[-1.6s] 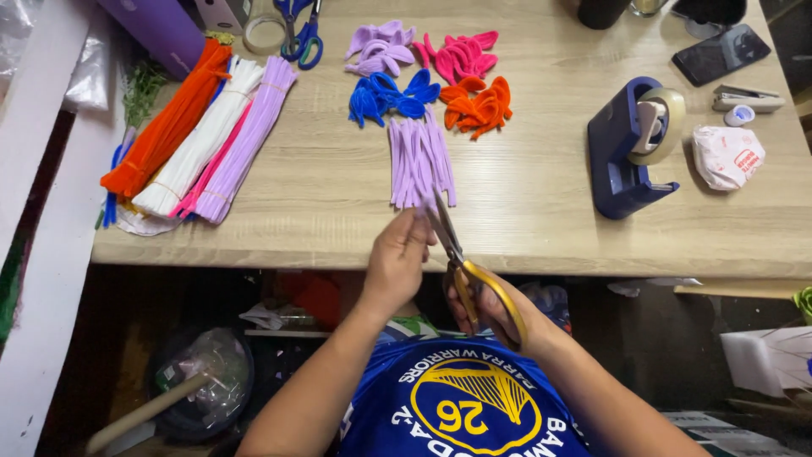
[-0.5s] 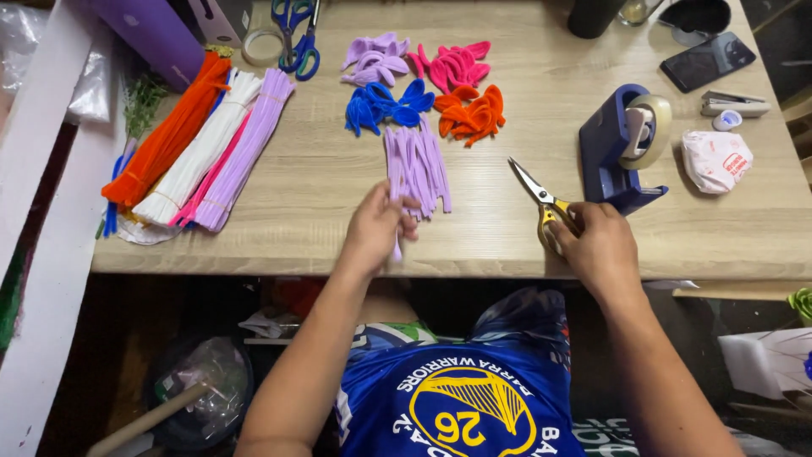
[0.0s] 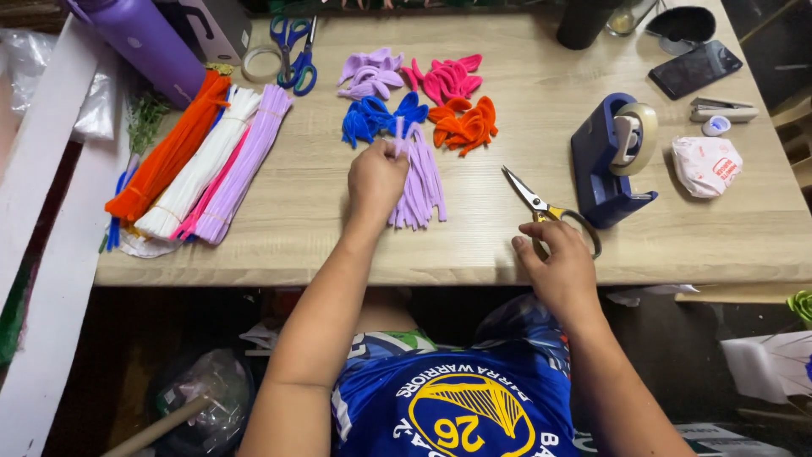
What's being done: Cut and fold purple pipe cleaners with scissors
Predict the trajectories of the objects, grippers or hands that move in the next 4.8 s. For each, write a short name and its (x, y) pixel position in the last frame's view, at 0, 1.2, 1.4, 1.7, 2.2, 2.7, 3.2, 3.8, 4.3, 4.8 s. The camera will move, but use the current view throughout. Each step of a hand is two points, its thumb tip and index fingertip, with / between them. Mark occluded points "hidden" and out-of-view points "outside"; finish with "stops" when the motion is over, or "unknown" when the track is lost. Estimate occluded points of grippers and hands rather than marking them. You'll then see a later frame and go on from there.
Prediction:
short purple pipe cleaner: (400, 137) (463, 289) (463, 292) (470, 290) (471, 293) (471, 294) (467, 262) (481, 276) (477, 281) (453, 243)
left hand: (402, 156)/(397, 155) (460, 289)/(470, 294) (464, 291)/(471, 296) (461, 292)/(470, 302) (459, 296)/(465, 308) (460, 299)/(471, 309) (423, 261)/(422, 255) (468, 250)/(471, 238) (467, 260)/(471, 247) (430, 224)/(431, 219)
right hand: (515, 241)/(522, 230) (481, 281)/(463, 279) (489, 283)/(468, 283) (490, 280)/(485, 270) (491, 280)/(487, 284) (489, 293)/(491, 288) (525, 258)/(526, 255) (487, 262)/(494, 245) (469, 264)/(483, 252) (466, 254)/(476, 228)

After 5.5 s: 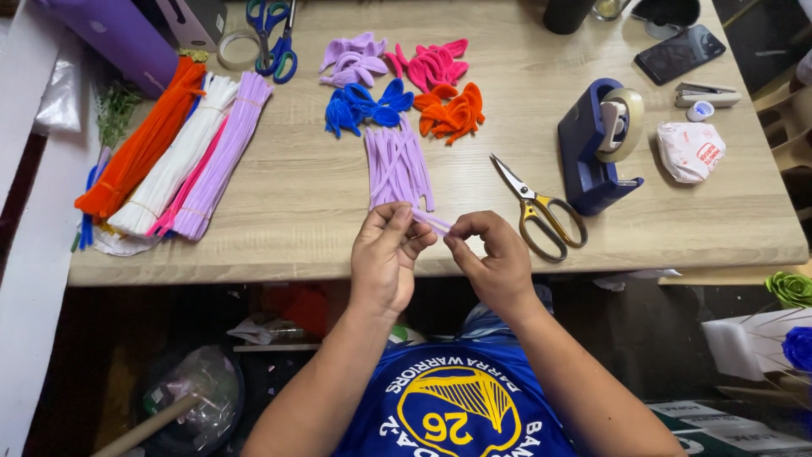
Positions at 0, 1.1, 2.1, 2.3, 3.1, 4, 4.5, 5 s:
short purple pipe cleaner: (431, 222) (381, 248) (392, 225) (395, 231) (369, 234) (402, 231) (371, 211) (365, 212)
short purple pipe cleaner: hidden hidden (469, 192) (474, 207) (446, 226) (441, 270) (424, 222) (417, 219)
left hand: (405, 211)/(405, 208) (372, 248)/(387, 254) (417, 221)/(419, 213) (418, 225)/(418, 227) (391, 224)/(394, 227) (438, 232)/(436, 231) (399, 201)/(401, 201) (392, 201)/(394, 203)
right hand: (450, 237)/(457, 228) (410, 201)/(410, 188) (480, 189)/(485, 183) (486, 203)/(491, 196) (512, 201)/(506, 199) (437, 247)/(449, 234) (438, 236)/(447, 215) (429, 238)/(440, 222)

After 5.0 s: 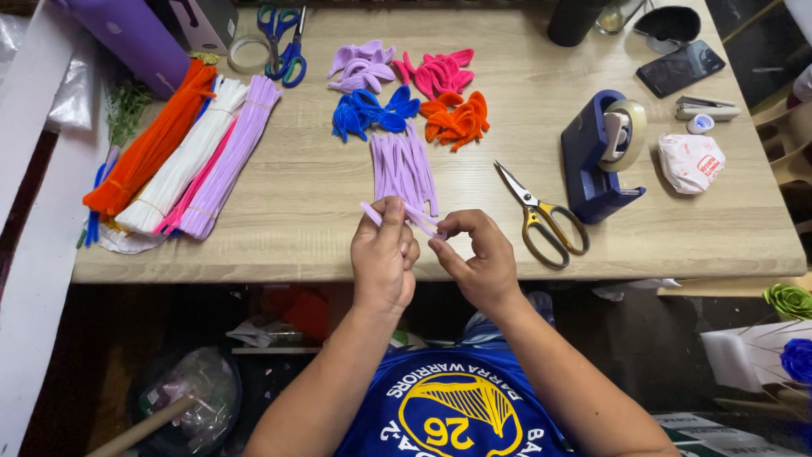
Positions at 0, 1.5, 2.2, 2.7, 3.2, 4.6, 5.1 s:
short purple pipe cleaner: (370, 213) (318, 210) (355, 178) (366, 190) (363, 198) (399, 227) (405, 226)
short purple pipe cleaner: (421, 221) (322, 213) (359, 180) (369, 190) (367, 199) (403, 229) (409, 227)
short purple pipe cleaner: hidden hidden (406, 200) (421, 212) (427, 219) (447, 269) (445, 270)
left hand: (397, 203)/(398, 205) (334, 205)/(340, 202) (380, 180)/(384, 174) (390, 201)/(392, 194) (399, 212)/(391, 203) (433, 236)/(429, 225) (440, 237)/(437, 225)
right hand: (433, 239)/(445, 224) (401, 191)/(409, 193) (437, 222)/(433, 225) (452, 224)/(455, 224) (459, 228)/(464, 226) (456, 235)/(456, 210) (444, 240)/(462, 230)

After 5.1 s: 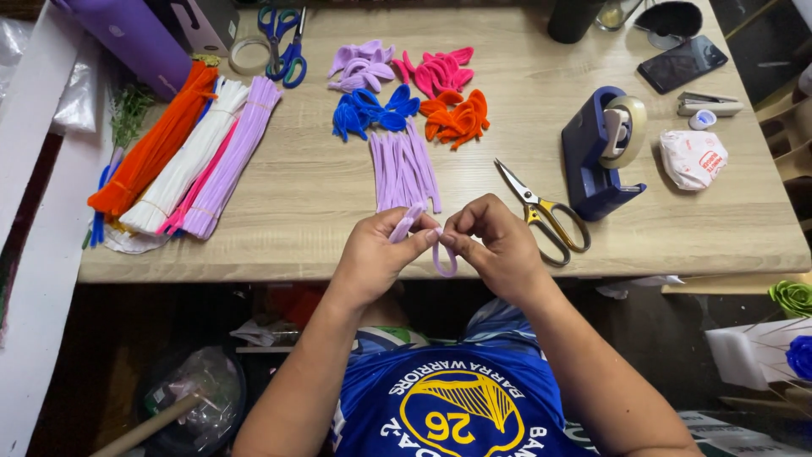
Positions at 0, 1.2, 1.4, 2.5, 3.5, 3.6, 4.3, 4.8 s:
short purple pipe cleaner: (405, 225) (381, 203) (380, 203) (407, 239) (419, 247) (402, 242) (397, 223) (394, 211)
short purple pipe cleaner: (409, 226) (385, 206) (384, 206) (410, 242) (428, 240) (430, 229) (434, 221) (433, 216)
short purple pipe cleaner: (445, 269) (427, 222) (426, 220) (464, 213) (458, 254) (463, 252) (451, 255) (472, 227)
left hand: (440, 235)/(437, 224) (404, 204)/(399, 201) (401, 203)/(398, 201) (416, 225)/(419, 218) (428, 254)/(437, 233) (415, 240)/(426, 227) (422, 214)/(421, 208) (429, 204)/(425, 195)
right hand: (443, 239)/(461, 229) (434, 236)/(446, 220) (435, 231)/(446, 219) (485, 201)/(485, 198) (446, 230)/(444, 224) (452, 222)/(451, 221) (456, 225)/(454, 224) (483, 218)/(479, 203)

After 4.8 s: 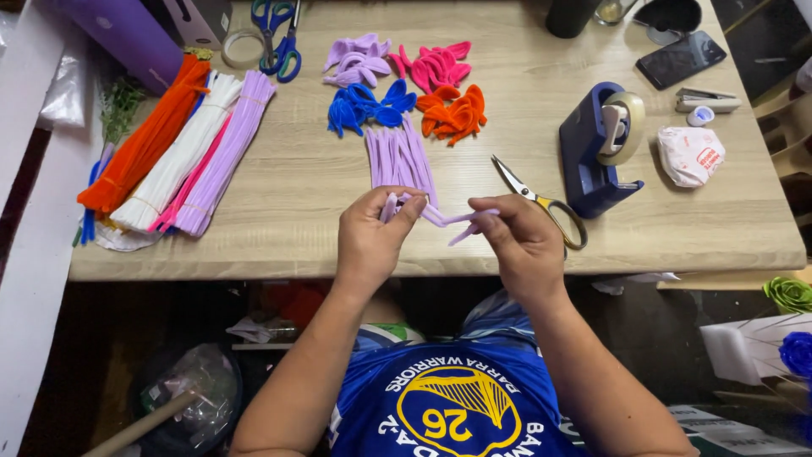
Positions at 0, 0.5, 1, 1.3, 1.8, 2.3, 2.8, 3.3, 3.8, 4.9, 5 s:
short purple pipe cleaner: (388, 208) (390, 203) (386, 194) (407, 223) (404, 217) (402, 219) (415, 223) (408, 221) (420, 223) (449, 222) (453, 229)
short purple pipe cleaner: (428, 213) (431, 211) (421, 206) (430, 206) (425, 208) (428, 196) (442, 193) (432, 187) (447, 189) (424, 201) (442, 210)
short purple pipe cleaner: (467, 225) (448, 225) (443, 236) (444, 239) (438, 235) (435, 238) (431, 236) (441, 241) (429, 231) (433, 245) (433, 245)
left hand: (423, 201)/(419, 192) (426, 196)/(423, 188) (425, 190)/(421, 178) (445, 219)/(440, 212) (433, 213)/(432, 220) (432, 215)/(428, 210) (427, 223)/(431, 210) (436, 215)/(436, 215) (429, 230)/(435, 212) (422, 223)/(422, 219) (429, 230)/(431, 223)
right hand: (478, 215)/(474, 200) (433, 235)/(432, 199) (437, 253)/(448, 275) (438, 253)/(439, 279) (430, 243)/(434, 272) (438, 245)/(443, 224) (426, 227)/(434, 213) (441, 233)/(446, 219) (422, 229)/(431, 214) (472, 227)/(472, 217) (483, 220)/(479, 195)

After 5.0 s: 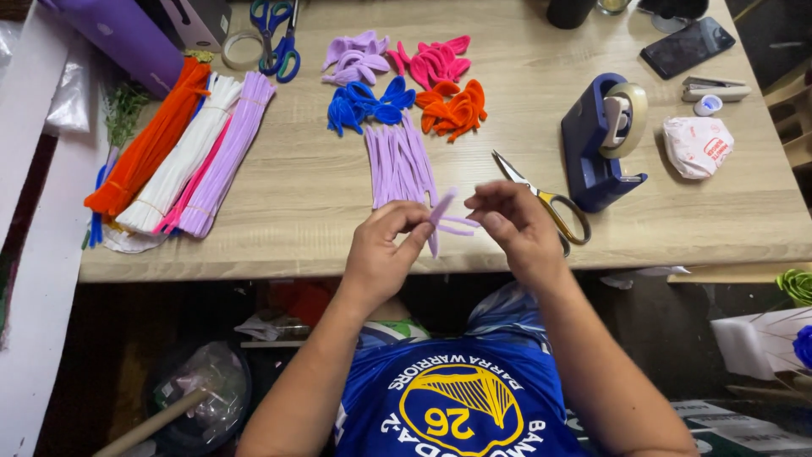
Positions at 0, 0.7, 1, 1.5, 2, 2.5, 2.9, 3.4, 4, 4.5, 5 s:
short purple pipe cleaner: (454, 225) (472, 202) (472, 202) (466, 206) (463, 206) (474, 229) (449, 238) (448, 246) (453, 260) (453, 248) (442, 253)
short purple pipe cleaner: (443, 206) (427, 187) (432, 196) (436, 199) (442, 202) (452, 213) (440, 206) (431, 207) (425, 219) (416, 219) (403, 222)
short purple pipe cleaner: (434, 241) (447, 254) (442, 263) (445, 265) (444, 266) (447, 268) (444, 266) (453, 265) (470, 271) (466, 251) (453, 255)
left hand: (430, 226)/(432, 219) (433, 221)/(444, 217) (438, 228)/(447, 223) (443, 231)/(450, 226) (444, 233)/(449, 234) (450, 239)/(453, 233) (442, 233)/(446, 230) (441, 233)/(441, 233) (442, 240)/(442, 226) (438, 237)/(437, 226) (431, 243)/(431, 235)
right hand: (484, 216)/(480, 190) (467, 214)/(472, 209) (467, 211)/(471, 209) (457, 217)/(464, 212) (464, 200)/(467, 181) (464, 202)/(466, 205) (453, 217)/(455, 203) (447, 226)/(443, 212) (455, 240)/(466, 214) (450, 258)/(438, 249) (456, 256)/(450, 281)

